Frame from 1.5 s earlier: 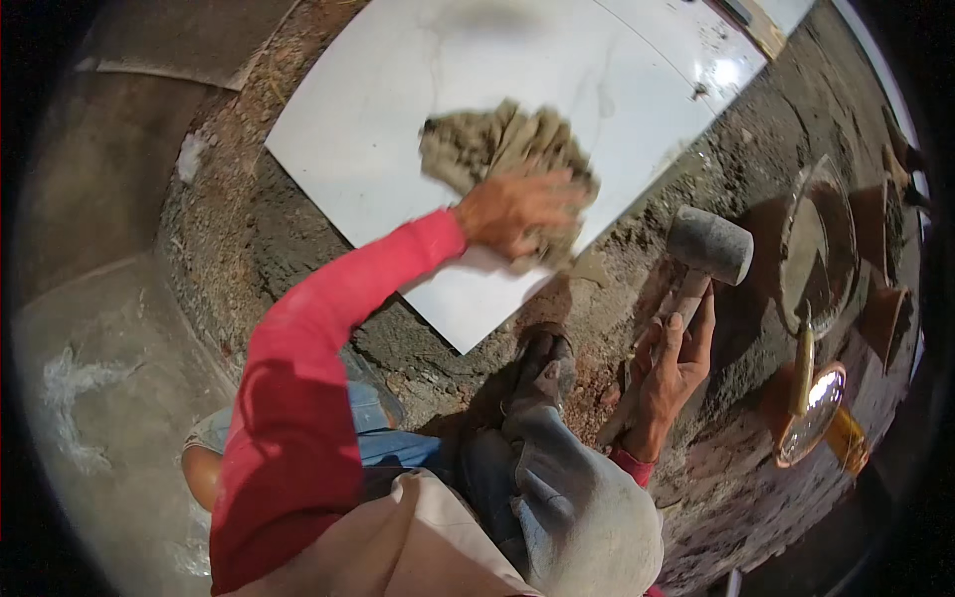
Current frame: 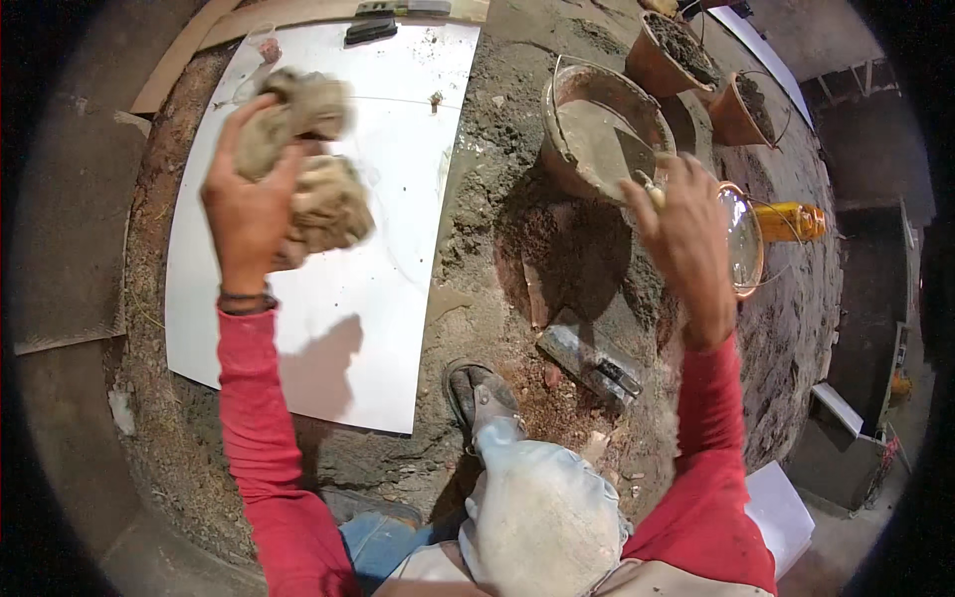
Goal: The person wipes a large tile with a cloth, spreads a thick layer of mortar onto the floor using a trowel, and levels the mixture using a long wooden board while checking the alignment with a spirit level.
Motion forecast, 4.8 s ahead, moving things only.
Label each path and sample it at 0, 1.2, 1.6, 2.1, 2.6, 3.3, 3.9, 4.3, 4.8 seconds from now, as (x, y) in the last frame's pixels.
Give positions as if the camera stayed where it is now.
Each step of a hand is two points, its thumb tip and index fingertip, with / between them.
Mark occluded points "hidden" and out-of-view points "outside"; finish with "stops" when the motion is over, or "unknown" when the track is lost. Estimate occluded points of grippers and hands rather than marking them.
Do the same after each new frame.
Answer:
crumpled khaki cloth: (309, 161) (220, 287) (219, 288) (220, 288) (218, 292) (224, 299) stops
pointed trowel with wooden handle: (648, 179) (621, 318) (489, 146) (478, 245) (463, 451) (472, 166) (487, 233) (469, 309) (452, 365)
left hand: (293, 150)/(279, 107) (252, 275)/(232, 246) (252, 277)/(232, 249) (256, 272)/(234, 246) (263, 277)/(237, 247) (319, 551)/(298, 488) (331, 545)/(323, 496) (334, 550)/(324, 501) (339, 570)/(332, 525)
right hand: (622, 198)/(652, 183) (617, 340)/(621, 350) (510, 171)/(508, 196) (502, 283)/(506, 288) (487, 478)/(493, 480) (484, 186)/(485, 209) (497, 267)/(487, 284) (476, 345)/(469, 359) (461, 407)/(460, 413)

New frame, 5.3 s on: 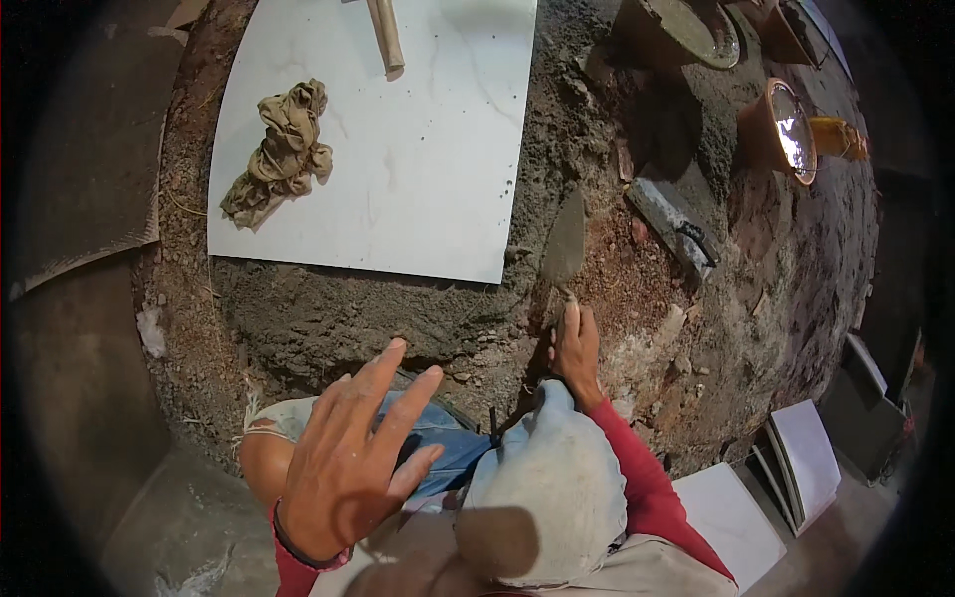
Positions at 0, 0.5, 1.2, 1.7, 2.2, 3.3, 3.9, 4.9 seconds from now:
pointed trowel with wooden handle: (566, 266) (547, 268) (618, 67) (607, 136) (577, 272) (592, 162) (597, 281) (590, 310)
left hand: (430, 452)/(438, 373) (432, 466)/(441, 390) (562, 434)/(530, 364) (671, 473)/(628, 447) (584, 491)/(546, 456) (594, 550)/(591, 522) (593, 567)/(589, 540) (589, 570)/(579, 543)
right hand: (570, 299)/(561, 312) (556, 313)/(553, 318) (638, 85)/(645, 79) (639, 154)/(645, 153) (619, 294)/(622, 294) (605, 204)/(610, 187) (608, 326)/(614, 311) (584, 348)/(593, 345)

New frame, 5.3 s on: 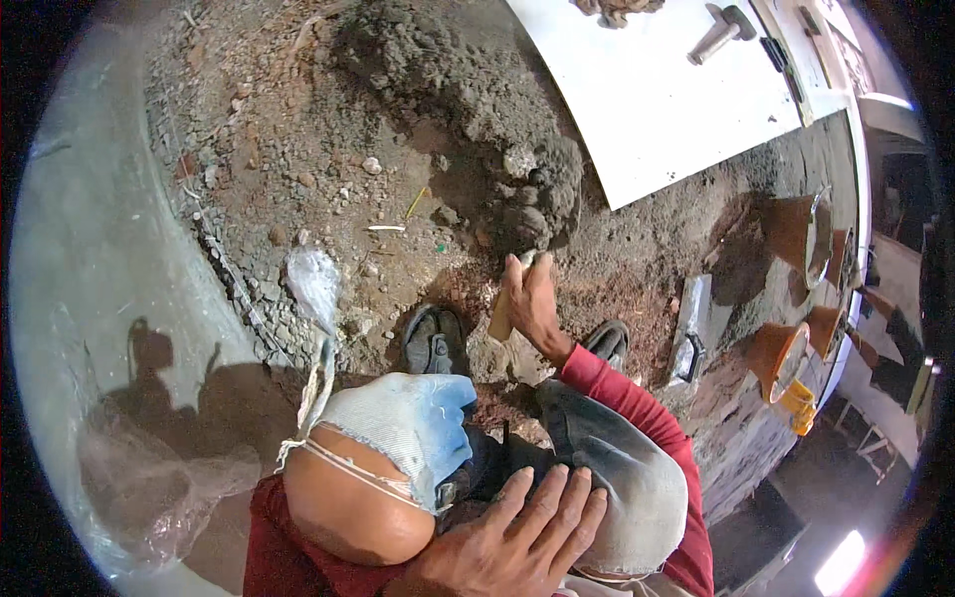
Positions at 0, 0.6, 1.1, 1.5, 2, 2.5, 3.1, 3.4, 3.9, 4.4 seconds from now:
pointed trowel with wooden handle: (525, 246) (581, 236) (526, 99) (500, 38) (443, 73) (447, 28) (493, 66) (556, 222) (472, 22) (528, 114)
left hand: (560, 543)/(592, 486) (576, 547)/(614, 494) (598, 534)/(618, 473) (587, 520)/(613, 463) (608, 532)/(624, 446) (548, 526)/(607, 443) (558, 537)/(625, 472) (599, 518)/(663, 429) (602, 443)/(661, 382) (624, 442)/(665, 354)
right hand: (512, 272)/(519, 269) (585, 253)/(582, 270) (556, 176)/(563, 176) (519, 67)/(533, 59) (445, 82)/(429, 106) (434, 35)/(433, 69) (519, 86)/(538, 98) (599, 248)/(601, 241) (506, 24)/(527, 35) (579, 126)/(568, 107)

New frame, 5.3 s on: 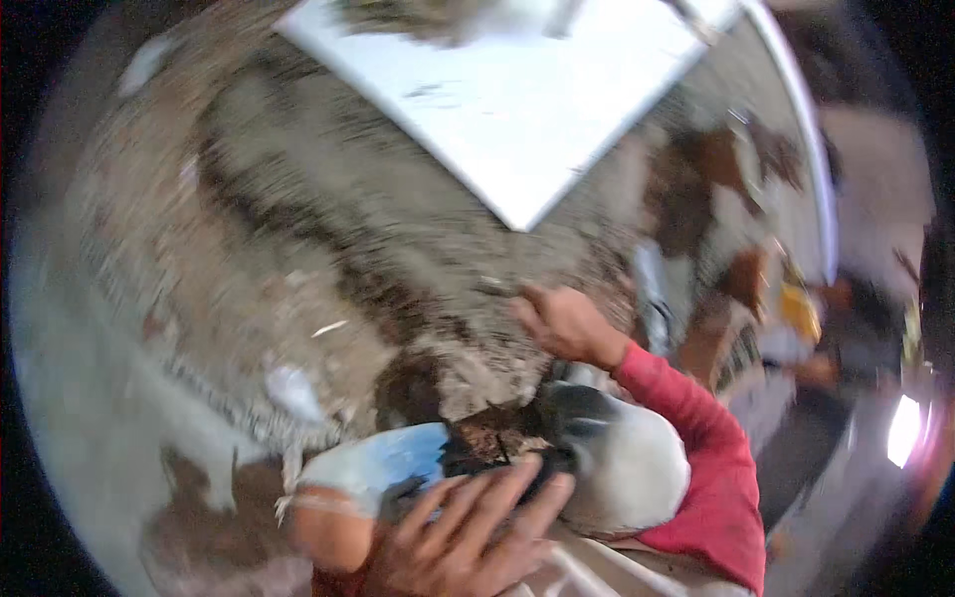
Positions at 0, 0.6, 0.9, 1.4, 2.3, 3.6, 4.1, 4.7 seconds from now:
pointed trowel with wooden handle: (500, 290) (643, 242) (744, 406) (783, 372) (345, 348) (753, 384) (776, 197) hidden
orange mortar bucket: (719, 343) (719, 343) (706, 357) (740, 363) hidden (828, 387) hidden hidden
orange mortar bucket: (776, 157) (776, 157) (776, 157) (776, 157) (776, 157) (776, 157) (629, 198) (575, 385)
left hand: (542, 543)/(558, 479) (554, 505)/(583, 439) (577, 405)/(570, 347) (561, 588)/(523, 566) (207, 440)/(234, 422) outside outside (404, 505)/(450, 477)
right hand: (510, 302)/(518, 292) (642, 330)/(643, 315) (728, 399)/(732, 400) (773, 368)/(757, 365) (378, 456)/(386, 424) (738, 415)/(743, 407) (755, 184)/(740, 182) unknown

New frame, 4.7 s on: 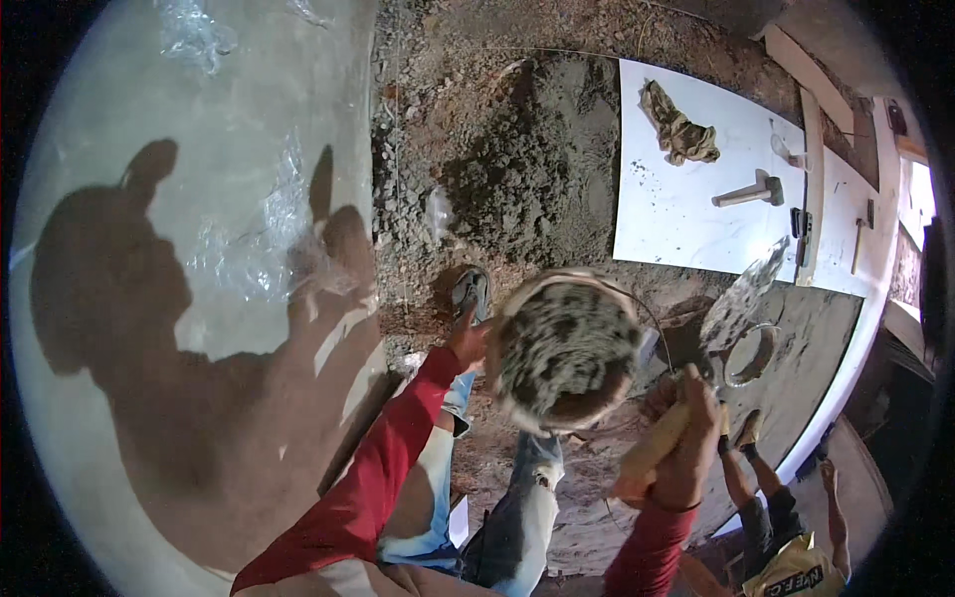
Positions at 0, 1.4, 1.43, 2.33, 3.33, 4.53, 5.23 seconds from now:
pointed trowel with wooden handle: (719, 336) (706, 390) (717, 396) (803, 469) (611, 224) (607, 217) (577, 189)
orange mortar bucket: (564, 352) (612, 360) (632, 373) (755, 461) hidden hidden hidden
left hand: (471, 304)/(495, 315) (467, 353)/(463, 331) (468, 376)/(461, 350) (457, 532)/(449, 530) (510, 319)/(505, 285) (504, 341)/(510, 306) (500, 354)/(509, 316)
right hand: (698, 365)/(678, 374) (677, 419)/(661, 418) (687, 430)/(673, 429) (766, 482)/(779, 473) (595, 257)/(598, 260) (602, 237)/(605, 242) (577, 213)/(582, 211)

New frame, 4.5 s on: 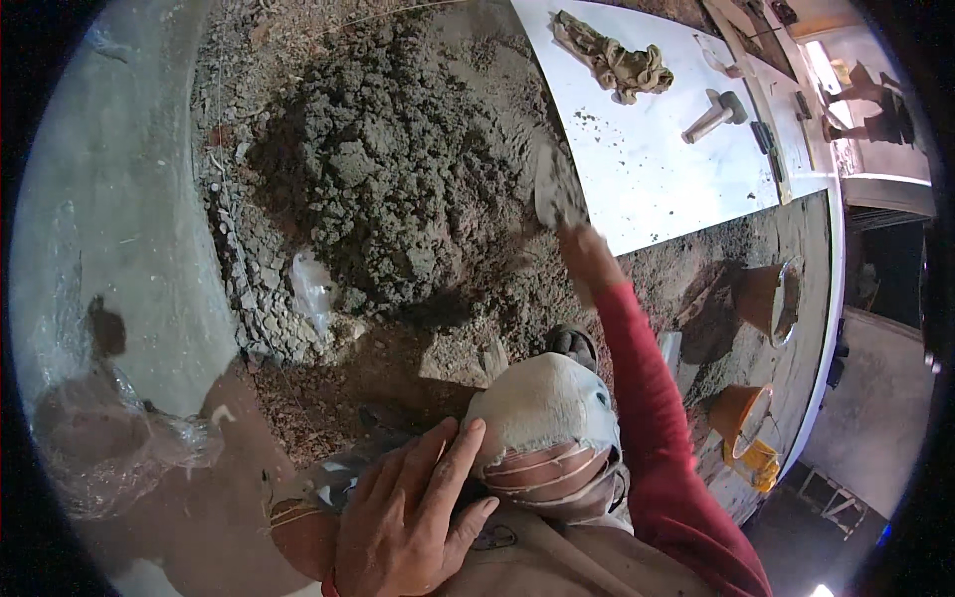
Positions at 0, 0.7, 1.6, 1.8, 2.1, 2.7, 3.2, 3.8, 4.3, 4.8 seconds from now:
pointed trowel with wooden handle: (557, 201) (499, 176) (551, 133) (574, 168) (501, 115) (547, 211) (468, 54) (498, 49) (516, 70) (495, 78)
left hand: (495, 503)/(475, 425) (496, 524)/(483, 452) (483, 492)/(472, 409) (480, 485)/(468, 401) (474, 477)/(476, 391) (491, 490)/(481, 412) (474, 478)/(449, 383) (486, 478)/(467, 386) (471, 496)/(452, 404) (475, 498)/(452, 400)
right hand: (560, 233)/(566, 240) (511, 211)/(517, 208) (554, 169)/(567, 164) (570, 193)/(557, 203) (491, 137)/(493, 143) (546, 224)/(538, 242) (421, 70)/(435, 68) (513, 75)/(518, 80) (506, 91)/(513, 98) (472, 101)/(466, 97)

